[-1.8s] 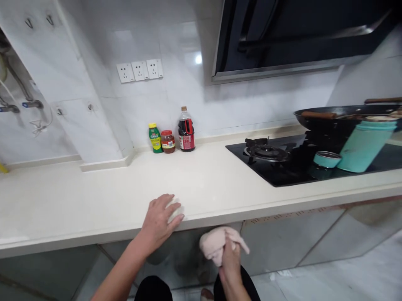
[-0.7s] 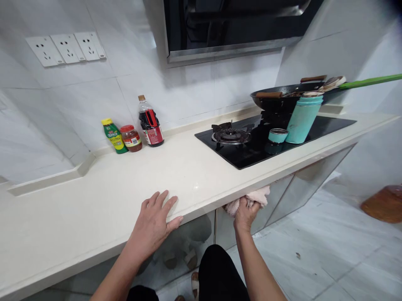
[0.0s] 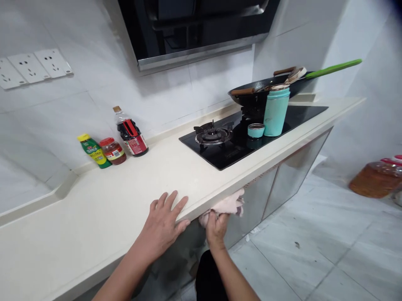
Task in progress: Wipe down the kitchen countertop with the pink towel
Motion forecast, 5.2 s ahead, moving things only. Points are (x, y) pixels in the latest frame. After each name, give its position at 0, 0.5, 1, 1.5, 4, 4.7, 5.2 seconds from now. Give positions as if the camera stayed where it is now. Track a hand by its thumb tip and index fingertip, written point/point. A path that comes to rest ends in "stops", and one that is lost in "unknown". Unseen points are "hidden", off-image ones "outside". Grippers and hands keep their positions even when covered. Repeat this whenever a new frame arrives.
pink towel: (224, 207) (267, 178) (209, 224) (240, 217) (166, 274) (179, 255) (155, 288)
left hand: (186, 221)/(187, 199) (186, 217)/(188, 198) (187, 217)/(188, 198) (186, 215)/(188, 196) (103, 283)/(107, 244) (103, 289)/(104, 248) (101, 292)/(104, 251)
right hand: (212, 212)/(217, 207) (262, 174)/(265, 176) (197, 232)/(198, 232) (245, 207)/(247, 209) (163, 251)/(162, 254) (173, 256)/(186, 240) unknown

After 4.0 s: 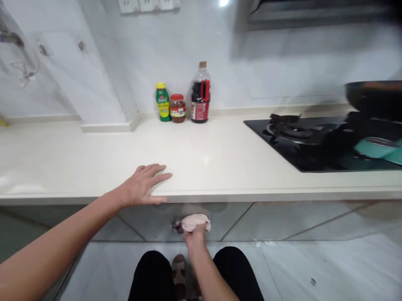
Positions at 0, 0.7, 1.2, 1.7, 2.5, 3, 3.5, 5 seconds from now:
pink towel: (194, 223) (225, 217) (189, 227) (162, 235) (197, 211) (163, 181) hidden (201, 180)
left hand: (165, 201)/(171, 176) (167, 205)/(169, 179) (168, 206)/(169, 180) (167, 207)/(169, 181) (166, 206)/(166, 180) (162, 200)/(162, 183) (163, 202)/(164, 177) (152, 175)/(155, 172)
right hand: (196, 206)/(193, 208) (221, 214)/(233, 209) unknown

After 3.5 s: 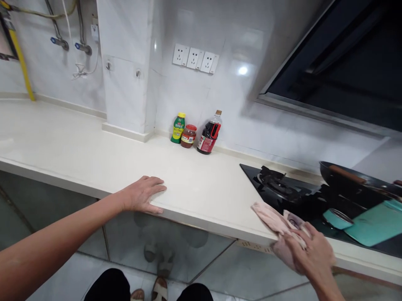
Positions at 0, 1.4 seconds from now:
left hand: (161, 212)/(167, 190) (159, 185)/(160, 183)

